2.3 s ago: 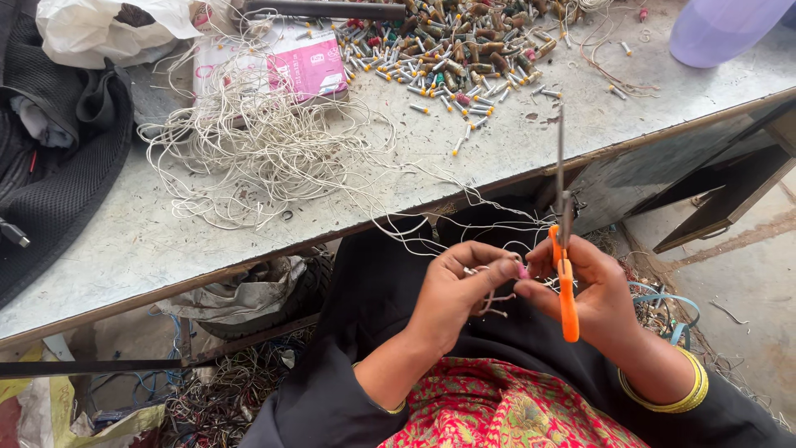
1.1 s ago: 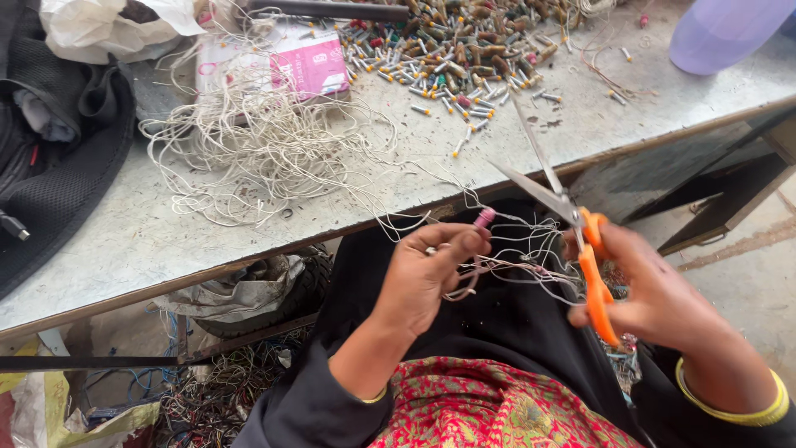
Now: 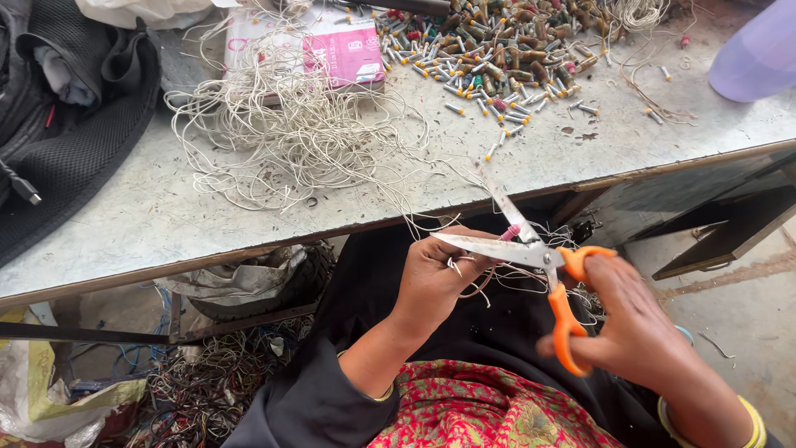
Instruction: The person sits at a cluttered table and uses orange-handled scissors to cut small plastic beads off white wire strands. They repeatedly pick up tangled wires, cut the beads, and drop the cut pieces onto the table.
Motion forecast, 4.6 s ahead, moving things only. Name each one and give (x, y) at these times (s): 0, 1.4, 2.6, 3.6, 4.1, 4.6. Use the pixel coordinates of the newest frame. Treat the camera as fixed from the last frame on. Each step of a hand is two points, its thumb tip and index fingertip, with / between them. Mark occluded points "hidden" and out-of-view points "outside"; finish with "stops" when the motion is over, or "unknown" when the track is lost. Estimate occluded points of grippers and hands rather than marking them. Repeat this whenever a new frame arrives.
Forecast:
orange-handled scissors: (551, 261) (549, 271) (543, 268) (561, 196) (575, 223) (504, 259)
bunch of white wire strands with pink beads: (485, 264) (493, 260) (507, 255) (499, 198) (496, 265) (480, 279)
left hand: (495, 255)/(504, 244) (500, 255)/(510, 248) (523, 249)/(530, 244) (485, 112)/(506, 118) (501, 267)/(494, 258) (487, 276)/(480, 270)
right hand: (551, 350)/(578, 272) (557, 355)/(555, 290) (570, 351)/(530, 295) (540, 239)/(538, 218) (552, 270)/(547, 265) (512, 291)/(541, 281)

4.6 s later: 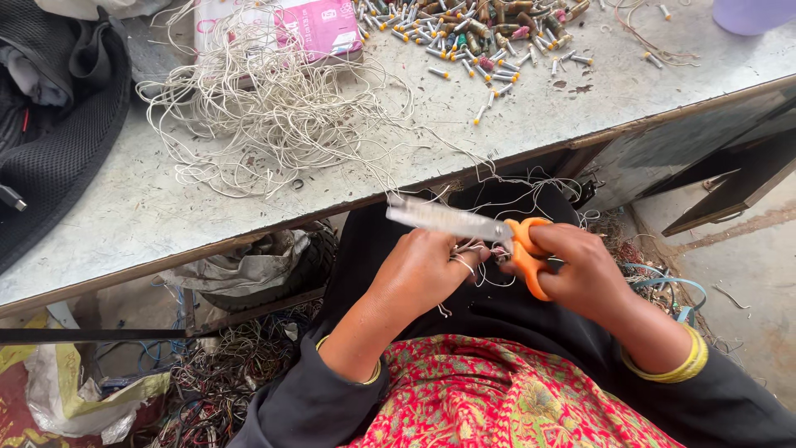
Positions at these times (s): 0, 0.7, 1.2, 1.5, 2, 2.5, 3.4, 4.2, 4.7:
orange-handled scissors: (504, 234) (510, 245) (543, 203) (609, 198) (620, 260) (513, 231) (550, 249) (575, 244) (555, 243)
bunch of white wire strands with pink beads: (479, 258) (484, 263) (481, 268) (423, 255) (428, 252) (416, 222) (477, 249) (503, 252) (495, 247)
left hand: (483, 254)/(476, 248) (499, 266)/(496, 248) (494, 271)/(488, 262) (416, 247)/(401, 246) (403, 242)/(406, 240) (395, 206)/(402, 186) (480, 237)/(481, 220) (505, 235)/(506, 222) (509, 228)/(509, 217)
right hand: (514, 267)/(544, 254) (517, 268)/(547, 267) (541, 235)/(568, 230) (571, 257)/(565, 225) (562, 302)/(562, 298) (486, 291)/(486, 287) (547, 320)/(577, 249) (579, 315)/(617, 257) (537, 315)/(562, 255)

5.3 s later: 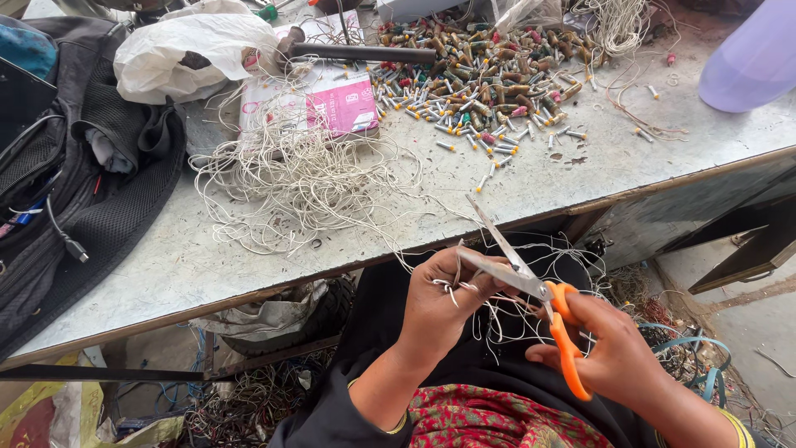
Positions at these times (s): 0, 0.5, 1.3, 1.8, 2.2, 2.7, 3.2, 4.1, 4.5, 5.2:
orange-handled scissors: (547, 295) (554, 293) (556, 303) (551, 312) (616, 275) (602, 299) (630, 284) (578, 301) (567, 293) (565, 282)
bunch of white wire strands with pink beads: (490, 296) (499, 291) (503, 304) (512, 301) (532, 321) (533, 325) (530, 325) (487, 288) (491, 274) (493, 256)
left hand: (498, 278)/(505, 267) (516, 276)/(522, 264) (521, 295)/(525, 281) (525, 296)/(529, 283) (551, 324)/(565, 308) (556, 329)/(557, 330) (541, 313)/(556, 302) (488, 264)/(497, 257) (504, 260)/(505, 255) (511, 243)/(510, 237)
right hand: (526, 355)/(548, 309) (523, 356)/(543, 323) (537, 383)/(546, 310) (526, 352)/(536, 351) (575, 332)/(573, 311) (579, 348)/(582, 330) (586, 333)/(586, 321) (578, 396)/(575, 314) (573, 389)/(563, 317) (577, 360)/(554, 300)

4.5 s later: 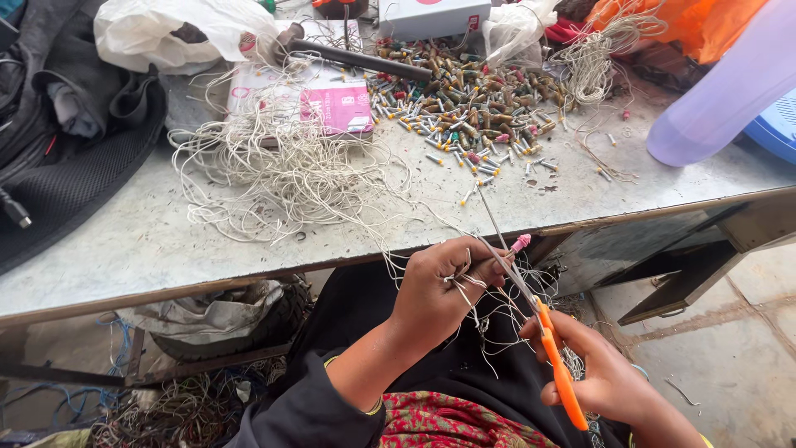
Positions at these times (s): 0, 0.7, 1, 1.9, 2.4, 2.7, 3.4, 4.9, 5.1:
orange-handled scissors: (537, 309) (539, 297) (541, 284) (532, 259) (571, 296) (571, 320) (697, 262) (525, 297) (520, 303)
bunch of white wire strands with pink beads: (485, 280) (489, 263) (488, 252) (482, 227) (486, 254) (484, 261) (507, 299) (455, 311) (457, 316)
left hand: (500, 268)/(499, 264) (507, 252)/(504, 248) (508, 238)/(506, 234) (492, 211)/(494, 200) (496, 209)/(501, 204) (479, 197)/(487, 189) (507, 291)/(506, 267) (453, 282)/(459, 278) (469, 291)/(471, 290)
right hand: (540, 397)/(531, 331) (552, 367)/(525, 314) (556, 350)/(528, 301) (517, 298)/(519, 298) (546, 307)/(546, 283) (547, 328)/(548, 321) (632, 291)/(647, 276) (514, 353)/(548, 298) (513, 365)/(546, 305)

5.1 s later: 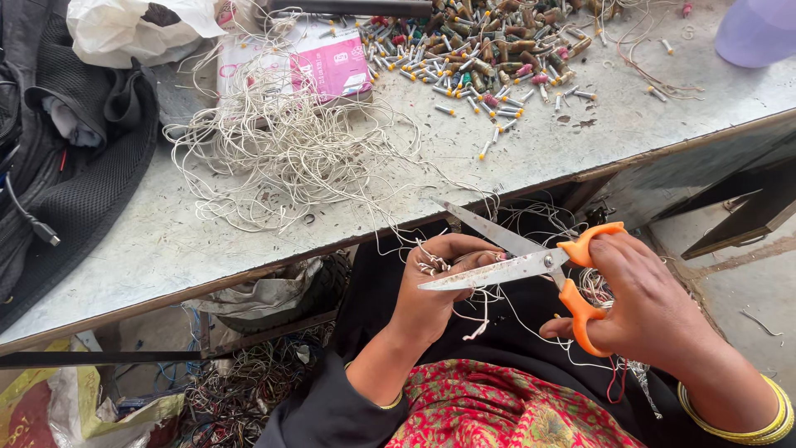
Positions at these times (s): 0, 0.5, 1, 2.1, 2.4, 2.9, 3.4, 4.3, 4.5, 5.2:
orange-handled scissors: (552, 261) (546, 267) (550, 267) (551, 275) (546, 282) (578, 252) (612, 269) (642, 232) (616, 259) (550, 249)
bunch of white wire strands with pink beads: (479, 284) (478, 278) (477, 279) (487, 282) (495, 279) (506, 281) (530, 296) (544, 288) (500, 250) (495, 226)
left hand: (490, 256)/(493, 254) (481, 256)/(488, 247) (484, 263)/(494, 252) (498, 265)/(506, 259) (507, 269)/(512, 258) (523, 279)/(532, 269) (556, 302)/(566, 282) (557, 277)/(564, 291) (493, 224)/(504, 232) (502, 205)/(512, 206)
right hand: (548, 329)/(583, 261) (531, 330)/(572, 296) (542, 345)/(561, 280) (544, 342)/(575, 299) (540, 327)/(556, 318) (561, 311)/(551, 284) (571, 303)/(574, 289) (593, 280)/(593, 269) (586, 319)/(581, 263) (548, 334)/(541, 260)

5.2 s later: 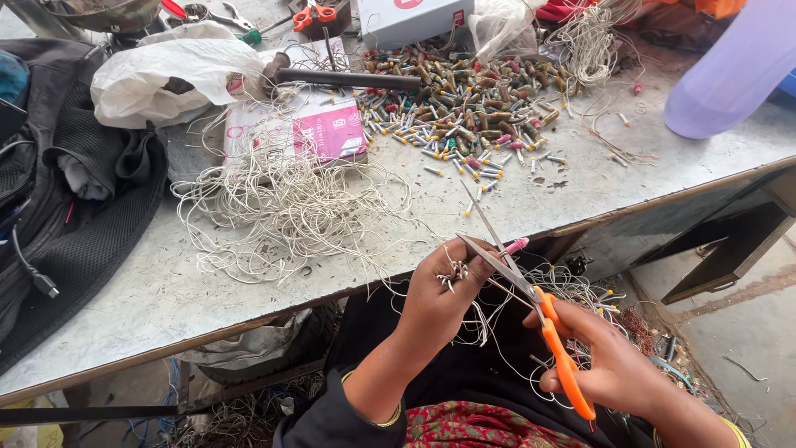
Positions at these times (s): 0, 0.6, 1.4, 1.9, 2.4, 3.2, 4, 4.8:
orange-handled scissors: (537, 299) (537, 285) (521, 262) (520, 262) (534, 253) (578, 343) (577, 317) (550, 316)
bunch of white wire strands with pink beads: (485, 280) (479, 272) (478, 257) (483, 263) (483, 267) (514, 308) (484, 310) (410, 306)
left hand: (491, 261)/(500, 261) (495, 253)/(501, 253) (487, 232)/(486, 242) (494, 241)/(497, 244) (492, 235)/(493, 242) (499, 272)/(512, 274) (450, 271)/(462, 278) (250, 251)/(271, 266)
right hand: (540, 384)/(529, 309) (545, 368)/(532, 314) (527, 326)/(523, 308) (548, 329)/(521, 305) (534, 293)/(539, 299) (585, 357)/(588, 338) (558, 343)/(559, 334) unknown

